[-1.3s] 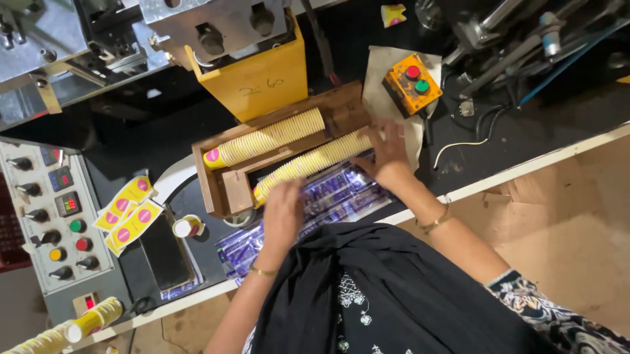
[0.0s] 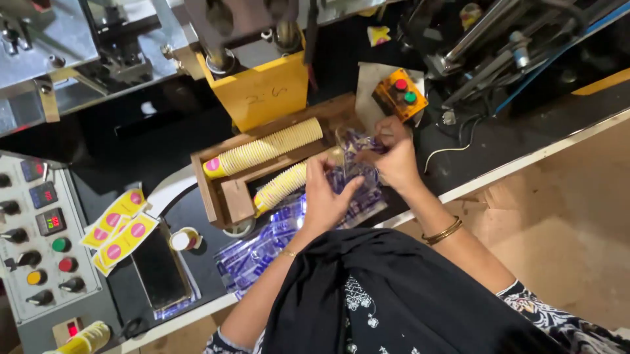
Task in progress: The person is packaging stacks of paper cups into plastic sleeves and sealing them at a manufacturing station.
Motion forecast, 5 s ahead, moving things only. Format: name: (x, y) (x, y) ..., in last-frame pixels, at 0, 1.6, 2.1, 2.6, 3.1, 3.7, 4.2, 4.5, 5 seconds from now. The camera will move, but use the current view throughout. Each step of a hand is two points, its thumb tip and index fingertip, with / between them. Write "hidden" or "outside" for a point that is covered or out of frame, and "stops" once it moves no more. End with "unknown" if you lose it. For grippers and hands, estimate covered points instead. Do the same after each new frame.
clear sleeve with blue print: (352, 165) (250, 238) (309, 253) (220, 273) (254, 293) (307, 253) (353, 282) (362, 295) (348, 290)
left hand: (360, 179)/(331, 157) (60, 211)/(66, 191) (231, 262)/(238, 234) (98, 300)/(100, 286) (107, 291)/(106, 291) (198, 244)/(203, 245) (311, 287)/(303, 271) (364, 306)/(361, 287) (361, 340)/(357, 334)
right hand: (356, 155)/(377, 135) (335, 230)/(327, 206) (391, 202)/(338, 160) (338, 273)/(331, 257) (410, 270)/(406, 260) (418, 257)/(416, 242) (416, 258)/(414, 257) (375, 271)/(377, 273) (382, 254)/(382, 248)

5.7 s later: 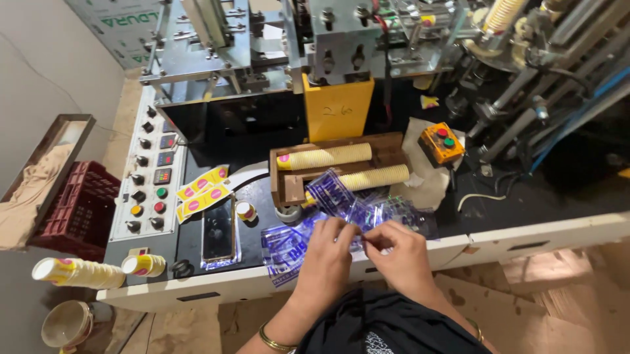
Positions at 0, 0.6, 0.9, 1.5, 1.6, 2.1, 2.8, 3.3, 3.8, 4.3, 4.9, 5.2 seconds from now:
long stack of yellow paper cups: (324, 156) (324, 156) (324, 156) (324, 156) (324, 156) (330, 162) (311, 188) (377, 206) (405, 205) (442, 221) (531, 300) (557, 324)
clear sleeve with blue print: (360, 239) (389, 251) (388, 230) (424, 226) (415, 222) (396, 213) (369, 174) (428, 134) (408, 102) (435, 211) (535, 310) (562, 338)
left hand: (346, 248)/(355, 229) (384, 247)/(387, 237) (375, 207)/(373, 204) (312, 175)/(312, 171) (298, 168)/(300, 164) (292, 169)/(290, 159) (307, 127)/(315, 116) (390, 117)/(406, 120) (397, 132)/(410, 123) (408, 292)/(399, 279) (549, 281)/(547, 273) (547, 320)/(556, 322)
right hand: (366, 241)/(367, 235) (397, 243)/(396, 240) (411, 237)/(406, 236) (414, 160)/(407, 162) (402, 153)/(393, 158) (378, 163)/(378, 171) (385, 187)/(376, 199) (440, 98)/(445, 97) (425, 137)/(436, 135) (470, 307)/(480, 300) (568, 322)/(568, 319) outside/(575, 341)

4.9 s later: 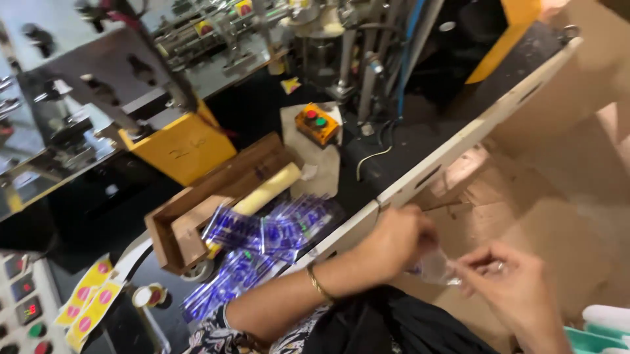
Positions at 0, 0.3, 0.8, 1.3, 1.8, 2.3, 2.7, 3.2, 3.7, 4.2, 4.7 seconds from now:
long stack of yellow paper cups: (425, 267) (456, 275) (396, 274) hidden hidden hidden (287, 258) (264, 289) outside hidden hidden
long stack of yellow paper cups: (258, 200) (258, 200) (258, 200) (258, 200) (258, 200) (258, 200) (258, 200) (258, 200) (258, 200) (258, 200) (270, 188)
clear sleeve with blue print: (435, 268) (464, 280) (401, 275) (362, 278) (347, 250) (307, 248) (311, 253) (294, 264) outside hidden hidden
left hand: (432, 240)/(428, 233) (445, 276)/(452, 273) (383, 258)/(379, 265) (371, 260)/(374, 266) (338, 267)/(344, 258) (298, 260)/(301, 248) (306, 246)/(309, 244) (268, 258)/(259, 257) outside outside (240, 210)/(240, 207)
right hand: (464, 261)/(464, 256) (482, 287)/(477, 271) (445, 285)/(435, 276) (369, 268)/(362, 264) (355, 266)/(348, 243) (316, 254)/(313, 240) (321, 259)/(322, 252) (333, 261)/(339, 262) (288, 353)/(270, 351) (303, 290)/(283, 279) (313, 174)/(316, 155)

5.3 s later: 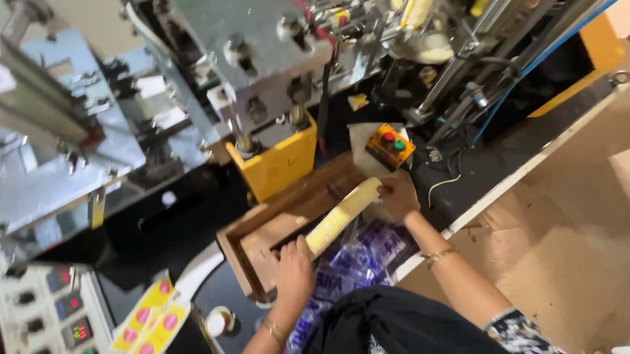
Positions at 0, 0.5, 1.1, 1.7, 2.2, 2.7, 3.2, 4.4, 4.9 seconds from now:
long stack of yellow paper cups: (337, 219) (291, 207) (285, 208) (277, 212) (272, 211) (277, 210) (284, 218) stops
clear sleeve with blue print: hidden hidden hidden hidden hidden hidden (327, 248) (343, 273) (343, 273)
short stack of yellow paper cups: hidden hidden hidden hidden (318, 182) (356, 198) (333, 224) stops
left hand: (303, 257)/(300, 236) (266, 245)/(257, 224) (328, 278)/(335, 255) (312, 238)/(314, 226) (324, 194)/(313, 175) (318, 205)/(308, 186) (303, 251)/(299, 248) outside (384, 326)/(420, 286)
right hand: (378, 188)/(379, 183) (338, 197)/(343, 173) (360, 273)/(350, 242) (327, 182)/(325, 179) (321, 187)/(322, 183) (363, 201)/(362, 199) (344, 249)/(344, 234) unknown

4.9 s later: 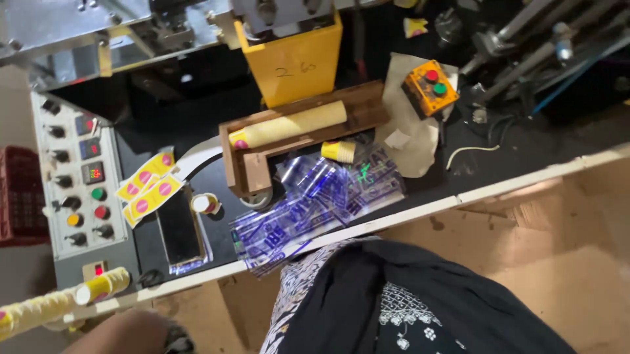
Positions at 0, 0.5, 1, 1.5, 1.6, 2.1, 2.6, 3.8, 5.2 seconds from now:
clear sleeve with blue print: (317, 182) (317, 182) (323, 188) (325, 177) (328, 180) (336, 176) (331, 174) (357, 196) (350, 194)
left hand: (308, 218)/(361, 192) (301, 188)/(314, 164) (309, 194)/(311, 173) (310, 175)/(303, 140) (331, 179)/(324, 143) (339, 190)/(347, 125) (288, 169)/(286, 162) (351, 198)/(346, 197) (351, 191)/(343, 177)

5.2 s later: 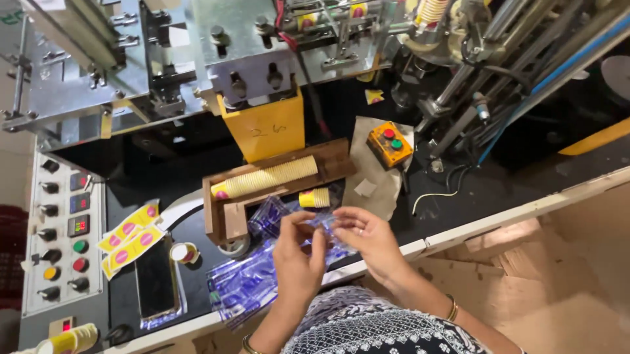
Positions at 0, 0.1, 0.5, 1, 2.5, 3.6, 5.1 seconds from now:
long stack of yellow paper cups: (264, 179) (264, 179) (264, 179) (272, 176) (280, 239) outside (382, 341)
clear sleeve with blue print: (327, 236) (333, 232) (339, 232) (341, 208) (354, 216) (346, 237) (385, 338)
left hand: (323, 230)/(314, 218) (330, 235)/(323, 219) (280, 226)/(279, 219) (228, 192)/(229, 178) (281, 167)/(290, 147) (323, 303)/(314, 292) (350, 319)/(351, 314)
right hand: (338, 232)/(337, 213) (345, 228)/(340, 215) (371, 201)/(365, 194) (329, 167)/(327, 166) (351, 183)/(355, 180) (399, 326)/(402, 341) (424, 337)/(418, 328)

